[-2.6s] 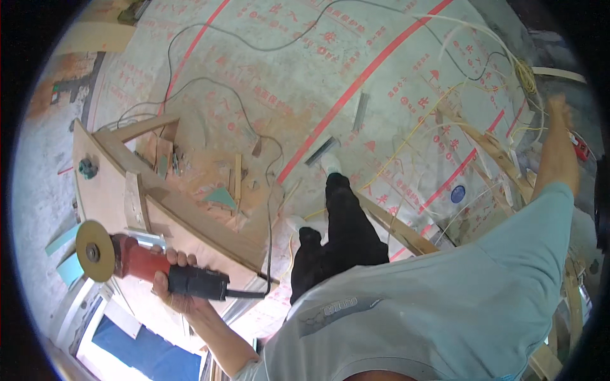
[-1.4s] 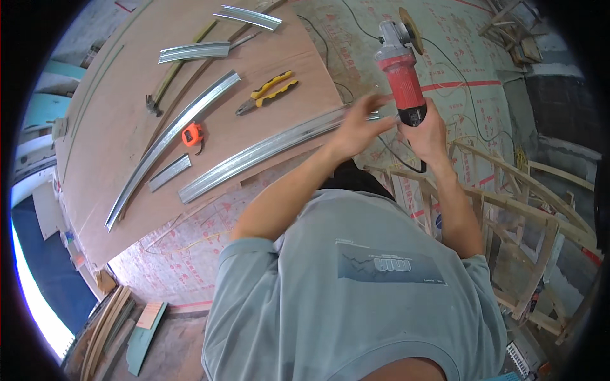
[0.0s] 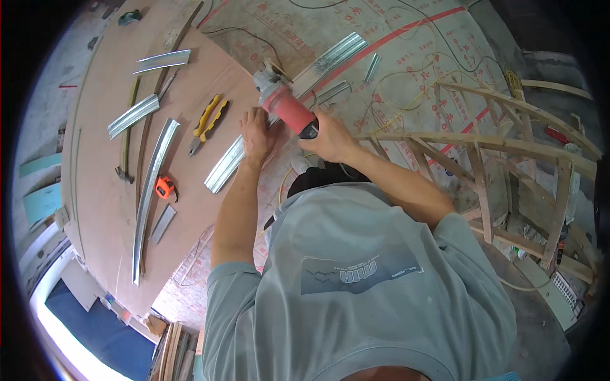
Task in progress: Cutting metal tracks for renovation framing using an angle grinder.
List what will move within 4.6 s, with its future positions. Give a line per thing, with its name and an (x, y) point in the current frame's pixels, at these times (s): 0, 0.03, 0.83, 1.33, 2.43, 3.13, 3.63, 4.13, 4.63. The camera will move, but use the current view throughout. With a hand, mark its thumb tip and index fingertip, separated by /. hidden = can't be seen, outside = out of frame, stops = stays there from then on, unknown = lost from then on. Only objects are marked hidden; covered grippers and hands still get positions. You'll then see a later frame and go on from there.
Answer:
red and black angle grinder: (285, 105) (286, 104) (286, 107) (288, 107) (289, 109) (292, 112) (292, 112) (297, 116) (298, 117)
right hand: (303, 141)/(315, 121) (303, 141)/(315, 121) (304, 141)/(314, 124) (305, 142)/(314, 124) (306, 146)/(317, 129) (307, 151)/(318, 130) (308, 149)/(319, 130) (312, 153)/(321, 135) (314, 155)/(324, 136)

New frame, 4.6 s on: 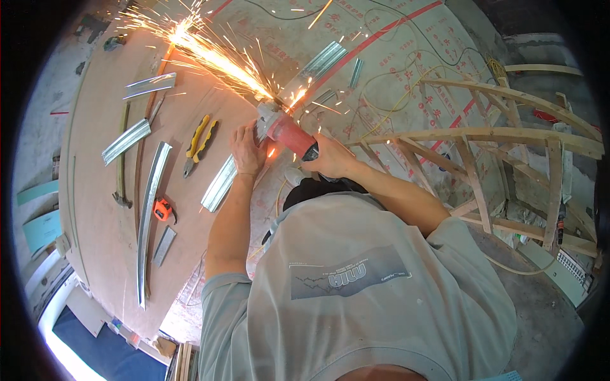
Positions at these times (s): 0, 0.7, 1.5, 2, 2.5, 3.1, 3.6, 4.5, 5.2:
red and black angle grinder: (286, 130) (288, 129) (292, 133) (333, 127) (356, 99) (353, 80) (336, 96) (270, 130) (270, 129)
wide ribbed metal track: (265, 117) (264, 116) (262, 120) (238, 148) (243, 152) (254, 150) (257, 145) (262, 126) (259, 127)
left hand: (268, 138)/(256, 120) (269, 137)/(257, 119) (265, 139)/(256, 121) (263, 133)/(251, 117) (207, 133)/(205, 137) (217, 169)/(214, 192) (255, 161)/(245, 142) (263, 143)/(248, 125) (264, 141)/(248, 125)
right hand: (306, 166)/(313, 146) (306, 164)/(312, 146) (311, 170)/(316, 151) (336, 158)/(338, 152) (361, 125)/(360, 123) (356, 104)/(355, 103) (342, 127)/(342, 117) (289, 165)/(298, 145) (288, 164)/(297, 145)

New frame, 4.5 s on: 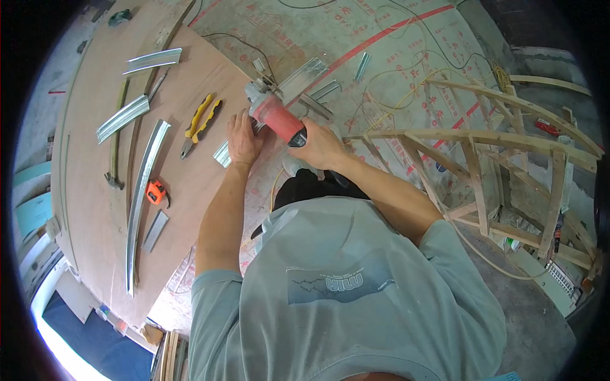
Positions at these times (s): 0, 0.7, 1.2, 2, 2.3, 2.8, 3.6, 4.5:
red and black angle grinder: (275, 114) (277, 113) (281, 116) (284, 119) (285, 120) (287, 123) (288, 123) (291, 116)
wide ribbed metal track: (267, 110) (263, 111) (265, 110) (265, 111) (265, 111) (266, 110) (265, 110) (253, 121)
right hand: (294, 151)/(304, 132) (292, 150)/(303, 132) (294, 154)/(305, 134) (297, 157)/(305, 138) (299, 158)/(308, 139) (301, 161)/(312, 142) (303, 162)/(311, 144) (304, 154)/(310, 136)

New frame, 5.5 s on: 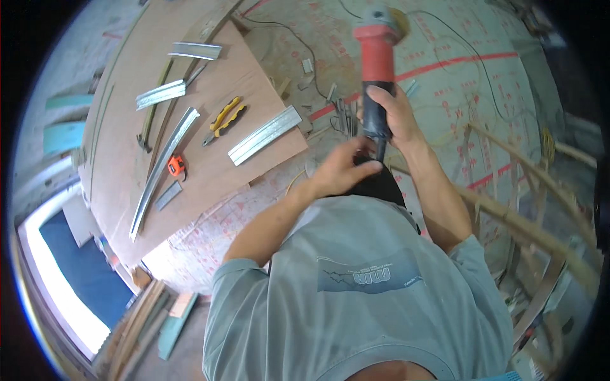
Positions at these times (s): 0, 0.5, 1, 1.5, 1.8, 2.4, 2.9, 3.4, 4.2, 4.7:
red and black angle grinder: (378, 69) (352, 33) (236, 60) (225, 85) stops
bunch of short metal track pieces: (343, 116) (343, 116) (343, 116) (343, 116) (343, 116) (343, 116) (345, 117) (344, 137) (340, 134) (340, 138)
short metal track piece: (365, 109) (365, 109) (365, 109) (365, 109) (365, 109) (365, 109) (365, 109) (365, 109) (366, 110) (412, 97)
left hand: (373, 162)/(367, 148) (382, 119)/(387, 124) (327, 137)/(326, 132) (279, 169)/(279, 167) (285, 168)/(285, 165) (312, 212)/(309, 207) (311, 194)/(309, 191) (342, 143)/(341, 142) (346, 138)/(342, 137) (344, 145)/(340, 145)
right hand: (367, 93)/(364, 92) (370, 62)/(361, 69) (271, 75)/(274, 52) (257, 85)/(251, 65) (255, 83)/(246, 62) (365, 141)/(372, 143) (346, 130)/(358, 126) (348, 151)/(352, 148) (363, 124)/(364, 114) (405, 97)/(412, 99)

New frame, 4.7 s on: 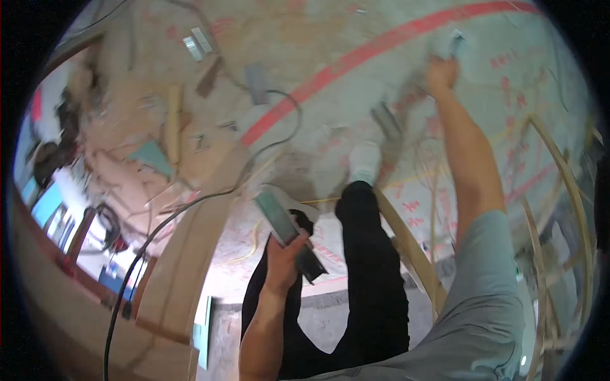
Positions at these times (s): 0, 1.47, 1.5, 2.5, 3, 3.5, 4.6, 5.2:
bunch of short metal track pieces: (289, 234) hidden hidden outside (139, 336) (119, 353) hidden hidden

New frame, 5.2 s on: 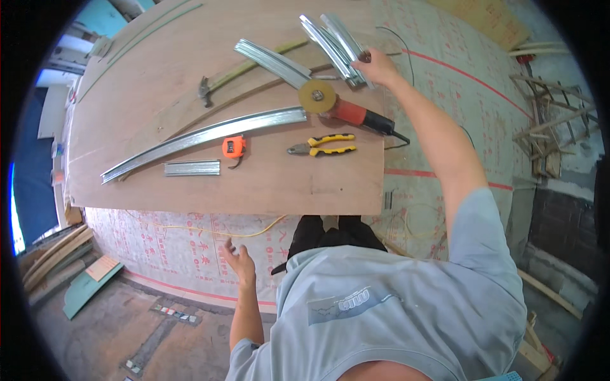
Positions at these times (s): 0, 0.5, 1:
wide ribbed metal track: (347, 46) (336, 51) hidden
left hand: (242, 248)/(229, 239) (240, 267)/(231, 262) (247, 242)/(245, 237)
right hand: (350, 66)/(362, 60) (296, 106)/(291, 90) (334, 222)/(331, 210)

